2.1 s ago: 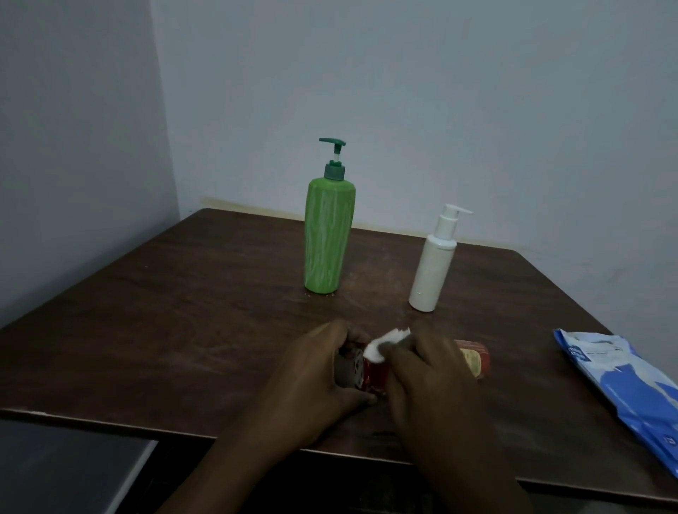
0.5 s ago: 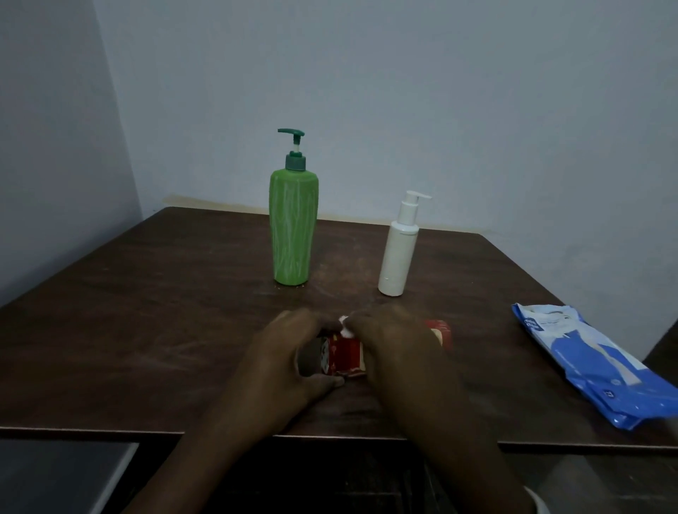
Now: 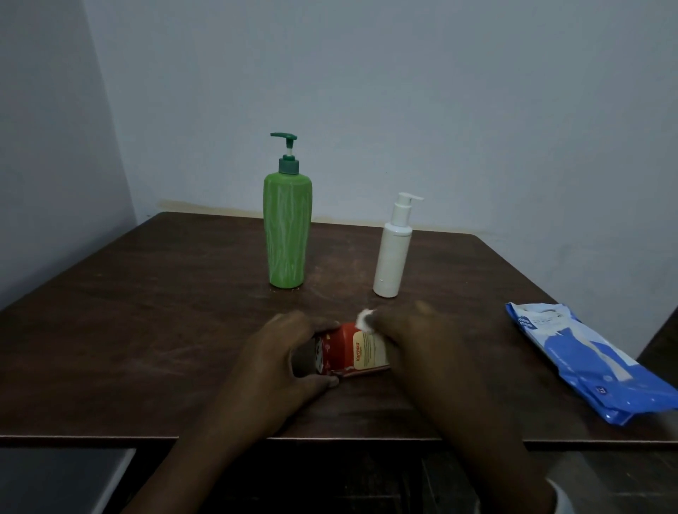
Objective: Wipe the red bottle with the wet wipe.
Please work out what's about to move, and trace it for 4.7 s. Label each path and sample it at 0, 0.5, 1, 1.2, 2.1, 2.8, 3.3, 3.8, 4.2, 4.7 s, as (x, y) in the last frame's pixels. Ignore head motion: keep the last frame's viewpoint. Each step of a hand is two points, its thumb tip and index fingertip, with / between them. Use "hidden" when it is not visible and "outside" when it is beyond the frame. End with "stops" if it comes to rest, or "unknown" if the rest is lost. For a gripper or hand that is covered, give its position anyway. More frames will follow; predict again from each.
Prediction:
white wet wipe: (364, 320) (419, 317) (427, 328) (420, 333) (402, 333) (419, 331) (391, 338) (336, 338) (329, 357) (319, 333)
left hand: (336, 383)/(340, 322) (337, 378)/(333, 316) (346, 374)/(327, 321) (348, 369)/(333, 330) (346, 369)/(332, 332) (345, 372)/(330, 326) (344, 373)/(329, 325) (346, 382)/(334, 332) (336, 382)/(323, 339) (336, 390)/(318, 341)
right hand: (381, 339)/(377, 321) (435, 322)/(415, 310) (439, 335)/(423, 319) (425, 341)/(416, 330) (403, 341)/(390, 313) (420, 333)/(405, 311) (394, 342)/(381, 314) (353, 349)/(336, 341) (339, 380)/(320, 372) (328, 357)/(321, 335)

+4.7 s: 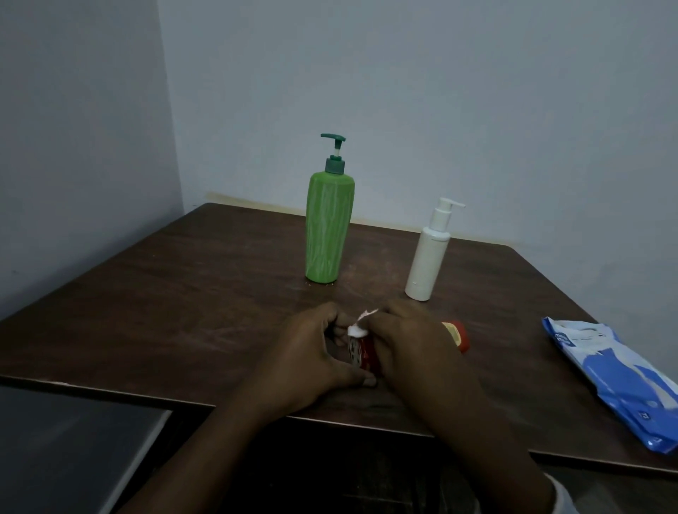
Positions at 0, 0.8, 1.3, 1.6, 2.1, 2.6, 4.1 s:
white wet wipe: (359, 326) (366, 344) (409, 332) (426, 334) (445, 321) (415, 326) (421, 335)
left hand: (372, 382)/(358, 335) (371, 385)/(362, 334) (371, 386)/(362, 338) (373, 386)/(365, 335) (372, 388)/(366, 336) (374, 386)/(370, 333) (387, 369)/(371, 340)
right hand: (367, 350)/(361, 329) (374, 369)/(361, 355) (403, 378)/(395, 346) (423, 341)/(412, 316) (448, 330)/(442, 313) (421, 338)/(415, 324) (426, 337)/(416, 321)

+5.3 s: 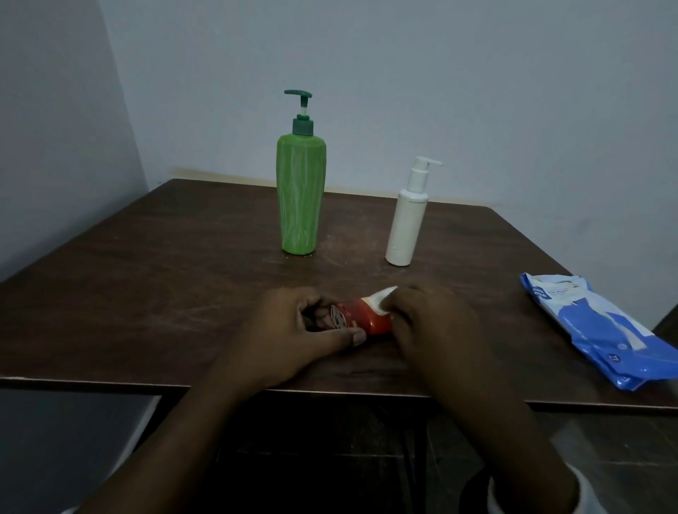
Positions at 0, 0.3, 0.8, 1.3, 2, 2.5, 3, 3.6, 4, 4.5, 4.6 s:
red shampoo bottle: (373, 316) (390, 310) (377, 298) (374, 297) (366, 313) (367, 315) (346, 318) (359, 315) (377, 313) stops
white wet wipe: (379, 301) (452, 286) (456, 250) (446, 268) (329, 284) (331, 296) (324, 298) (327, 274) (337, 299) (327, 306) (334, 303)
left hand: (359, 337)/(350, 311) (363, 332)/(349, 305) (334, 274)/(304, 320) (365, 309)/(329, 292) (347, 342)/(319, 246) (350, 343)/(303, 229) (349, 336)/(295, 221) (348, 341)/(301, 226) (351, 341)/(316, 229) (347, 343)/(320, 228) (343, 343)/(321, 229)
right hand: (388, 308)/(374, 287) (465, 303)/(457, 285) (466, 249)/(455, 229) (455, 269)/(443, 250) (343, 283)/(327, 271) (332, 283)/(333, 292) (341, 293)/(318, 295) (345, 267)/(324, 265) (350, 321)/(333, 309) (335, 328)/(328, 307) (339, 331)/(329, 312)

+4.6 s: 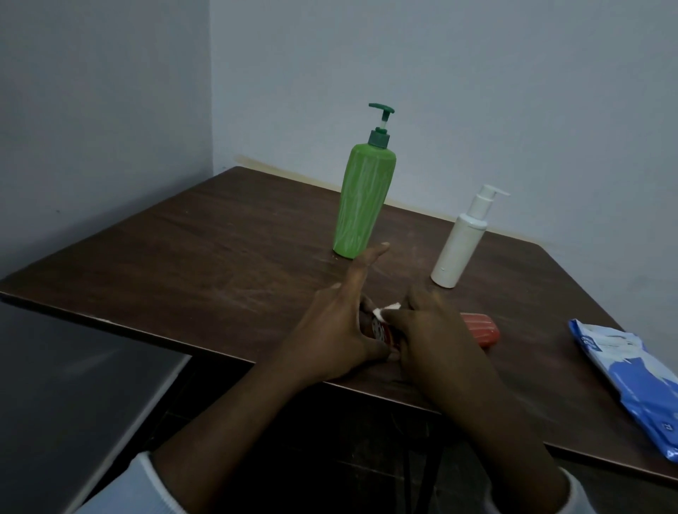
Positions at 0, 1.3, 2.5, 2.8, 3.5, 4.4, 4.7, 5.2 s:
red shampoo bottle: (432, 331) (442, 330) (445, 325) (447, 325) (447, 334) (444, 339) (449, 337) (450, 335)
white wet wipe: (386, 312) (402, 345) (419, 336) (427, 335) (454, 346) (498, 333) (500, 341) (433, 351)
left hand: (389, 352)/(390, 240) (393, 324)/(386, 234) (413, 353)/(401, 241) (416, 355)/(402, 242) (416, 369)/(412, 248) (416, 374)/(410, 254) (419, 377)/(413, 252) (405, 369)/(417, 260)
right hand: (386, 340)/(378, 320) (406, 364)/(395, 340) (416, 360)/(403, 358) (430, 369)/(426, 343) (457, 366)/(448, 355) (502, 349)/(497, 339) (500, 352)/(496, 344) (441, 367)/(428, 358)

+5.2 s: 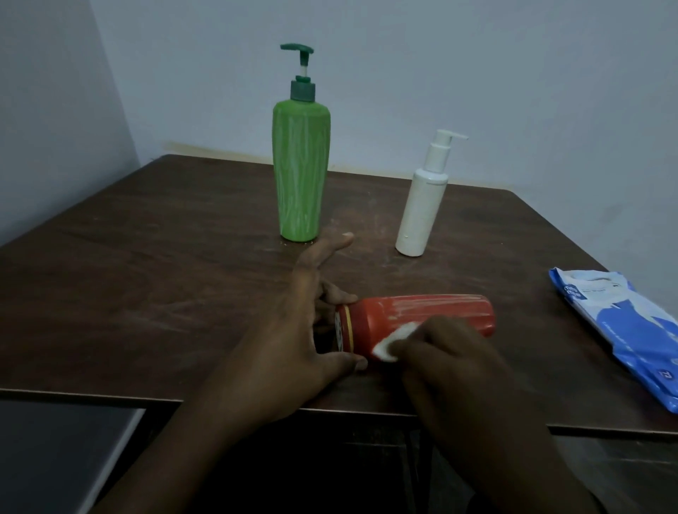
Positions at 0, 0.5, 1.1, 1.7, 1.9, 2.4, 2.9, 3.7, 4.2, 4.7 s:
white wet wipe: (393, 342) (406, 320) (408, 311) (466, 287) (456, 282) (382, 316) (388, 285) (415, 302) (435, 290) (455, 279)
left hand: (364, 368)/(352, 236) (364, 371)/(357, 238) (366, 371)/(368, 260) (369, 372)/(372, 264) (369, 370)/(372, 266) (367, 360)/(368, 290) (366, 364)/(355, 307) (362, 365)/(354, 305) (364, 364)/(359, 305) (361, 365)/(350, 313)
right hand: (404, 361)/(389, 351) (405, 345)/(399, 318) (421, 337)/(413, 322) (473, 292)/(464, 279) (465, 289)/(457, 271) (386, 343)/(373, 319) (396, 322)/(391, 292) (411, 388)/(412, 327) unknown

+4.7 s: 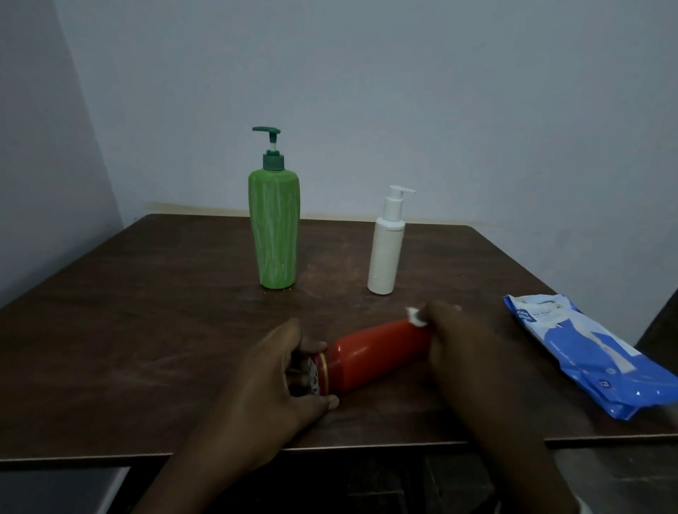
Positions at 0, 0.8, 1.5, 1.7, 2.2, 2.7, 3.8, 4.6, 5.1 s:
red shampoo bottle: (370, 356) (374, 351) (371, 358) (364, 362) (368, 347) (385, 302) (353, 280) (341, 281) (352, 292)
white wet wipe: (415, 316) (320, 353) (419, 318) (375, 329) (409, 315) (399, 274) (349, 337) (347, 280) (371, 295)
left hand: (337, 406)/(322, 356) (332, 405)/(315, 364) (335, 407)/(315, 358) (335, 406)/(312, 358) (327, 386)/(319, 324) (376, 243)/(380, 224) (321, 220)/(374, 249) (348, 265)/(369, 281) (349, 265)/(362, 283)
right hand: (414, 345)/(405, 312) (360, 373)/(337, 341) (433, 327)/(419, 317) (385, 335)/(369, 318) (421, 327)/(408, 309) (404, 292)/(401, 250) (357, 369)/(347, 357) (353, 299)/(344, 280) (372, 310)/(368, 294)

